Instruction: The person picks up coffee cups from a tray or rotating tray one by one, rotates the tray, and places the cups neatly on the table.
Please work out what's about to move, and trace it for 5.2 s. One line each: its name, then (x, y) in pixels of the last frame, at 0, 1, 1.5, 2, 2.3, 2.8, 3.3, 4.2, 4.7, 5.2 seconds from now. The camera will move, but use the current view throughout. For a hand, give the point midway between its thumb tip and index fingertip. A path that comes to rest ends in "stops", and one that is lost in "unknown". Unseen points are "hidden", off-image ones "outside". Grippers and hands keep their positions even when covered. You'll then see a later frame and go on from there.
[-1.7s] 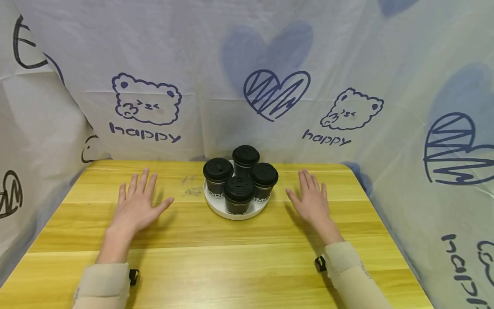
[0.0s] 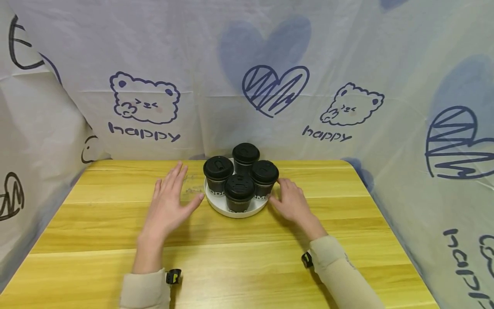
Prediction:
black lidded coffee cup: (239, 192) (239, 192) (239, 192) (238, 192) (238, 192) (239, 192) (239, 192) (239, 189) (237, 186) (220, 181)
left hand: (196, 178) (218, 194) (227, 196) (232, 195) (233, 195) (234, 195) (237, 194) (237, 192) (234, 190) (220, 188)
right hand: (271, 185) (267, 191) stops

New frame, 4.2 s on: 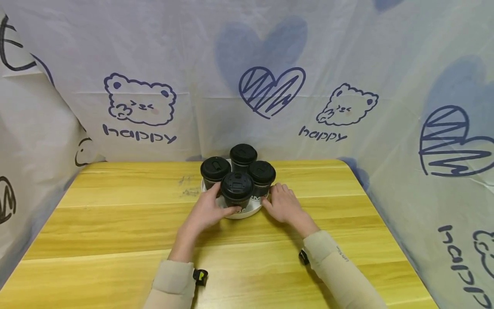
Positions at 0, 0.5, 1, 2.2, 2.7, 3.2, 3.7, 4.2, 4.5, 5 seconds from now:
black lidded coffee cup: (237, 191) (235, 187) (217, 182) (153, 169) (132, 169) (116, 169) (117, 176) stops
left hand: (235, 193) (232, 191) (217, 189) (159, 173) (137, 174) (123, 173) (121, 178) (120, 182) (120, 184) (113, 175)

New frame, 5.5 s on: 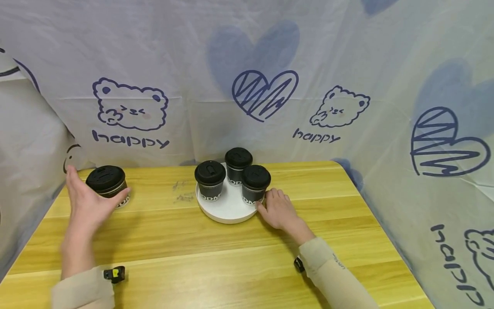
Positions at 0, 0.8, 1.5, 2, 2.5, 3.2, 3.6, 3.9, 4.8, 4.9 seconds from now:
left hand: (107, 175) (153, 170) (188, 182) (200, 190) (207, 199) (205, 197) (202, 193) (202, 192) (198, 187) (198, 187)
right hand: (260, 198) (260, 198) (259, 198) (260, 198) (260, 198) (267, 185) (264, 180) (264, 182) (261, 186) (262, 187)

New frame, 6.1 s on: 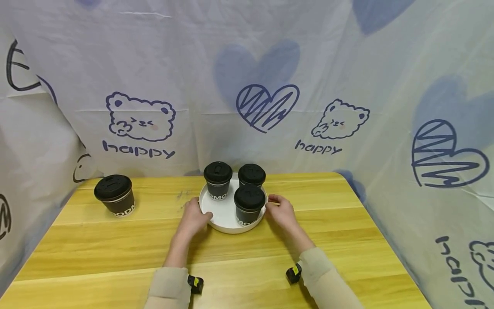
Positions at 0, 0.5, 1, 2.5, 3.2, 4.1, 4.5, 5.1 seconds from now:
black lidded coffee cup: (249, 204) (247, 205) (245, 206) (237, 207) (232, 207) (225, 205) (225, 205) (218, 201)
black lidded coffee cup: (252, 179) (252, 180) (253, 182) (255, 187) (254, 190) (253, 193) (253, 195) (249, 200)
black lidded coffee cup: (218, 180) (219, 178) (221, 178) (225, 175) (229, 173) (233, 173) (235, 173) (240, 171)
left hand: (205, 204) (206, 203) (205, 200) (205, 203) (205, 197) (206, 202) (205, 200) (201, 194)

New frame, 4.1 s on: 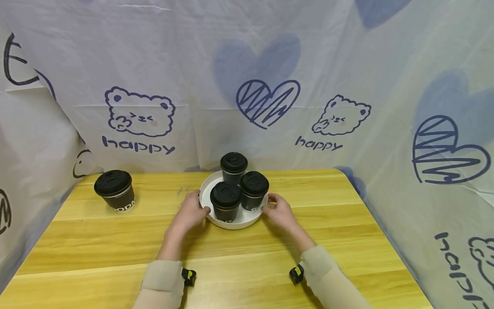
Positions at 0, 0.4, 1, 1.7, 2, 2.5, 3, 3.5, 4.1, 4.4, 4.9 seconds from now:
black lidded coffee cup: (225, 202) (225, 202) (218, 197) (217, 197) (217, 197) (217, 197) (218, 197) (217, 196) (217, 196) (215, 193) (209, 188)
left hand: (206, 198) (205, 196) (201, 191) (201, 189) (197, 188) (202, 193) (213, 193) (216, 195) (217, 195) (215, 193) (210, 187)

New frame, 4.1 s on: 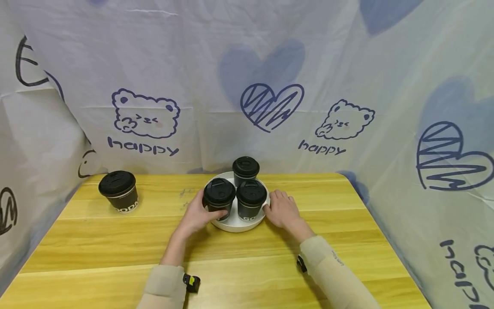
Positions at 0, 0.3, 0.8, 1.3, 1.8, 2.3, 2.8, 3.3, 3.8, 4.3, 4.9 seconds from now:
black lidded coffee cup: (219, 198) (218, 195) (212, 189) (197, 184) (184, 182) (171, 182) (159, 186) (156, 186) stops
left hand: (219, 197) (218, 195) (213, 189) (199, 184) (187, 181) (174, 180) (163, 183) (159, 184) (158, 185) (158, 188) (155, 190)

